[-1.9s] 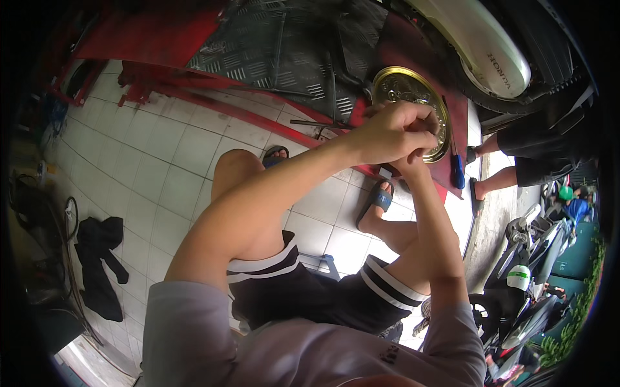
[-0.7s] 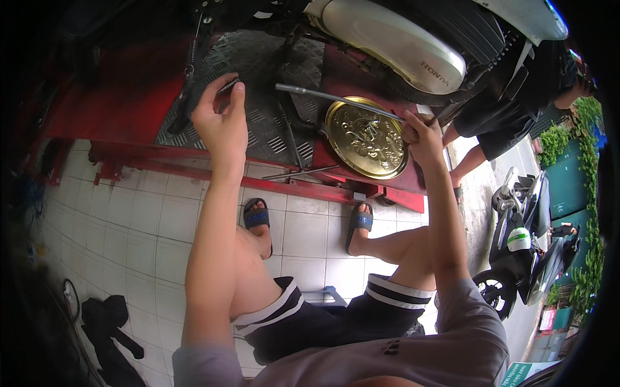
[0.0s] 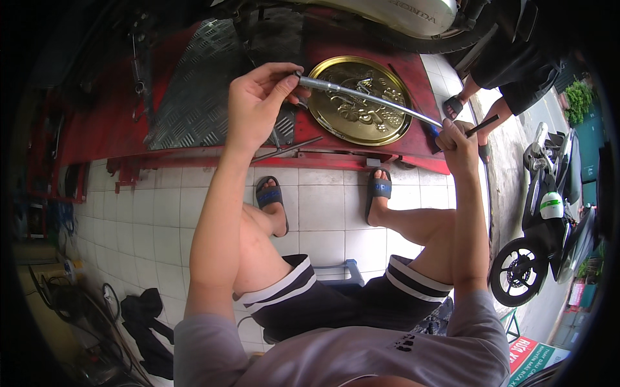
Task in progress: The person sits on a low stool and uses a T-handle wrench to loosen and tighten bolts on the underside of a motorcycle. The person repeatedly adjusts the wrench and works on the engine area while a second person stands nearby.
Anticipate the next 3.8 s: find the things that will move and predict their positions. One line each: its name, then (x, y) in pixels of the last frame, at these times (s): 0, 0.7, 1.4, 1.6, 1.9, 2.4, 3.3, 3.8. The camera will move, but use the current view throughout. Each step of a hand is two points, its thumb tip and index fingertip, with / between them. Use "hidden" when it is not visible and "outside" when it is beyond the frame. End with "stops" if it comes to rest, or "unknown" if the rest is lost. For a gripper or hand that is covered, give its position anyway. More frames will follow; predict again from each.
T-handle socket wrench: (376, 100) (402, 105) (430, 115) (439, 107) (434, 122) (437, 116) (441, 113) (448, 101)
small steel bolt: (296, 75) (330, 80) (364, 81) (370, 46) (408, 42) (411, 37) hidden hidden
left hand: (297, 78)/(302, 70) (325, 81)/(334, 73) (368, 85)/(372, 80) (375, 54)/(382, 54) (406, 49)/(410, 52) (409, 47)/(414, 48) (427, 89)/(435, 88) (447, 87)/(446, 91)
right hand: (446, 120)/(462, 142) (462, 127)/(476, 150) (479, 142)/(488, 165) (473, 165)/(485, 179) (434, 205)/(444, 204) (439, 189)/(449, 192) (481, 187)/(447, 125) (484, 183)/(495, 162)

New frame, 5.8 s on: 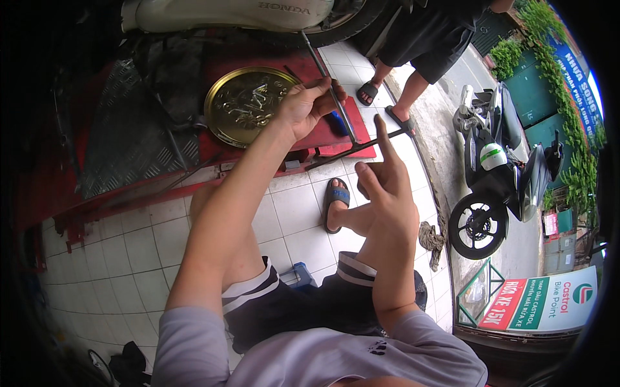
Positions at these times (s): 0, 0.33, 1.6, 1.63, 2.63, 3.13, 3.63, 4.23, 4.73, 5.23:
T-handle socket wrench: (332, 92) (331, 90) (327, 91) (327, 91) (317, 96) (321, 93) (318, 81) (348, 111) (340, 118) (321, 135)
left hand: (326, 78)/(336, 84) (323, 75)/(332, 81) (322, 69)/(328, 74) (319, 69)/(326, 73) (310, 70)/(318, 74) (312, 76)/(322, 79) (300, 73)/(317, 78) (223, 118)/(219, 114) (246, 111)/(248, 104) (257, 108)/(260, 103)
right hand: (362, 168)/(370, 132) (349, 178)/(359, 132) (328, 186)/(341, 152) (322, 189)/(333, 151) (322, 165)/(338, 133) (334, 159)/(349, 127) (329, 120)/(324, 141) (379, 127)/(379, 152) (383, 136)/(363, 133) (366, 155)/(350, 145)

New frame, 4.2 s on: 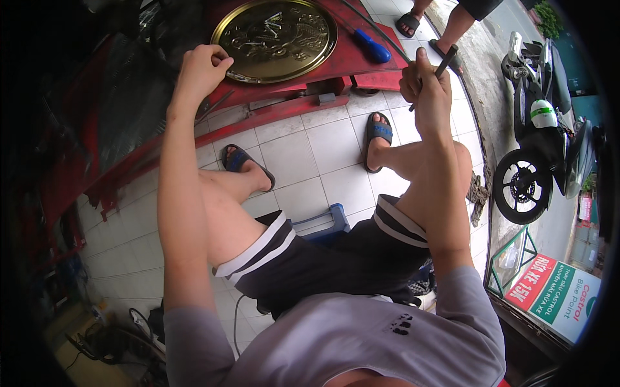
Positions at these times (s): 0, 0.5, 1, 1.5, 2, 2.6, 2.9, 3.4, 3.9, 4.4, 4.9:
T-handle socket wrench: (378, 31) (368, 41) (347, 61) (348, 63) (279, 32) (272, 39) (266, 39) (269, 31) (268, 26) (250, 29) (250, 26)
small steel bolt: hidden hidden (265, 38) (255, 42) outside outside outside hidden hidden hidden hidden
left hand: (230, 57)/(225, 54) (258, 45)/(260, 37) (271, 40)/(273, 35) (259, 44)/(266, 38) outside outside outside outside outside outside outside
right hand: (419, 51)/(422, 83) (426, 63)/(400, 59) (406, 85)/(385, 73) (420, 92)/(398, 75) (310, 109)/(305, 48) (299, 120)/(295, 55) (290, 126)/(288, 57) (295, 122)/(292, 48) (301, 105)/(292, 37) (265, 111)/(254, 37) (252, 88)/(254, 33)

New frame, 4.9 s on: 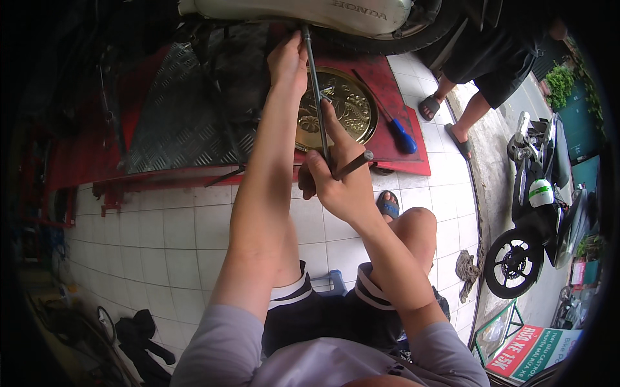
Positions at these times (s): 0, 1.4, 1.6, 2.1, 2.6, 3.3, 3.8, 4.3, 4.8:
T-handle socket wrench: (318, 97) (330, 101) (324, 97) (315, 95) (305, 99) (309, 92) (308, 90) (314, 90) (307, 90)
left hand: (299, 32)/(304, 31) (275, 65)/(279, 71) (276, 71)/(278, 64) (333, 199)/(320, 167) (329, 203)/(293, 157) (340, 193)/(309, 145) (304, 159)/(286, 133) (341, 157)/(344, 125) (339, 187)/(312, 157)
right hand: (318, 159)/(327, 109) (323, 120)/(330, 145) (316, 119)/(322, 144) (309, 107)/(302, 126) (296, 99)/(289, 114) (302, 80)/(292, 91) (311, 73)/(300, 84) (306, 106)/(298, 117) (301, 98)/(297, 112)

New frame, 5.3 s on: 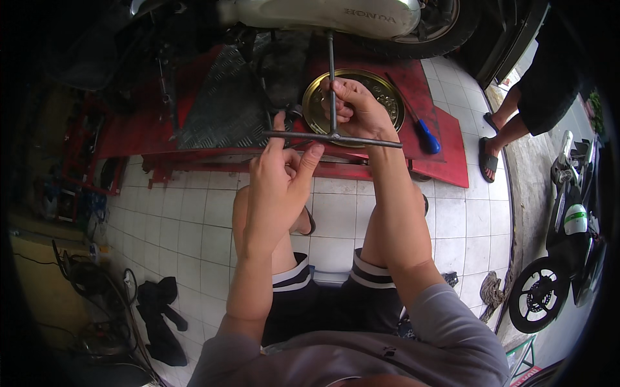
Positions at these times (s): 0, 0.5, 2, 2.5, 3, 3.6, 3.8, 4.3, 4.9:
T-handle socket wrench: (332, 89) (335, 89) (312, 93) (377, 111) (424, 129) (387, 122) (371, 115) (345, 105) (312, 100)
small steel bolt: hidden hidden hidden hidden hidden (324, 72) (311, 68) (301, 48) (289, 32)
left hand: (326, 153)/(300, 127) (324, 143)/(304, 119) (318, 141)/(296, 101) (326, 110)/(324, 101) (346, 100)/(352, 97) (325, 74)/(327, 73) (314, 70)/(314, 69) (306, 53)/(307, 52) (291, 41)/(291, 37)
right hand: (333, 82)/(326, 90) (337, 78)/(328, 84) (315, 79)/(307, 84) (378, 114)/(379, 117) (430, 136)/(433, 136) (396, 131)/(398, 129) (381, 126)/(382, 128) (354, 118)/(353, 133) (310, 99)/(307, 117)

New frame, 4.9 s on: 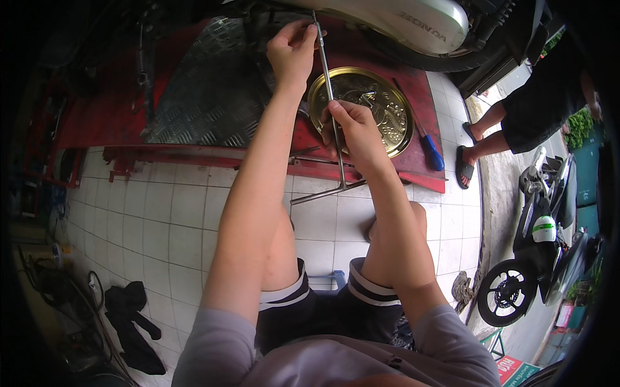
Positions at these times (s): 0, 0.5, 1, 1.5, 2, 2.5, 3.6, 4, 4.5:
T-handle socket wrench: (331, 102) (318, 105) (374, 120) (375, 135) (372, 125) (359, 139) (335, 97) (332, 90) (285, 78)
small steel bolt: hidden hidden hidden hidden (330, 69) (298, 88) (316, 13) hidden hidden
left hand: (315, 27)/(315, 22) (318, 28)/(319, 24) (325, 87)/(331, 84) (340, 98)/(340, 91) (331, 73)/(337, 69) (302, 89)/(310, 90) (314, 19)/(314, 23) (307, 19)/(313, 24) (215, 167)/(233, 146)
right hand: (333, 101)/(325, 121) (318, 98)/(308, 117) (368, 120)/(362, 134) (376, 135)/(371, 135) (382, 138)/(375, 142) (367, 148)/(367, 160) (331, 89)/(314, 104) (323, 64)/(300, 76) (291, 50)/(273, 59)

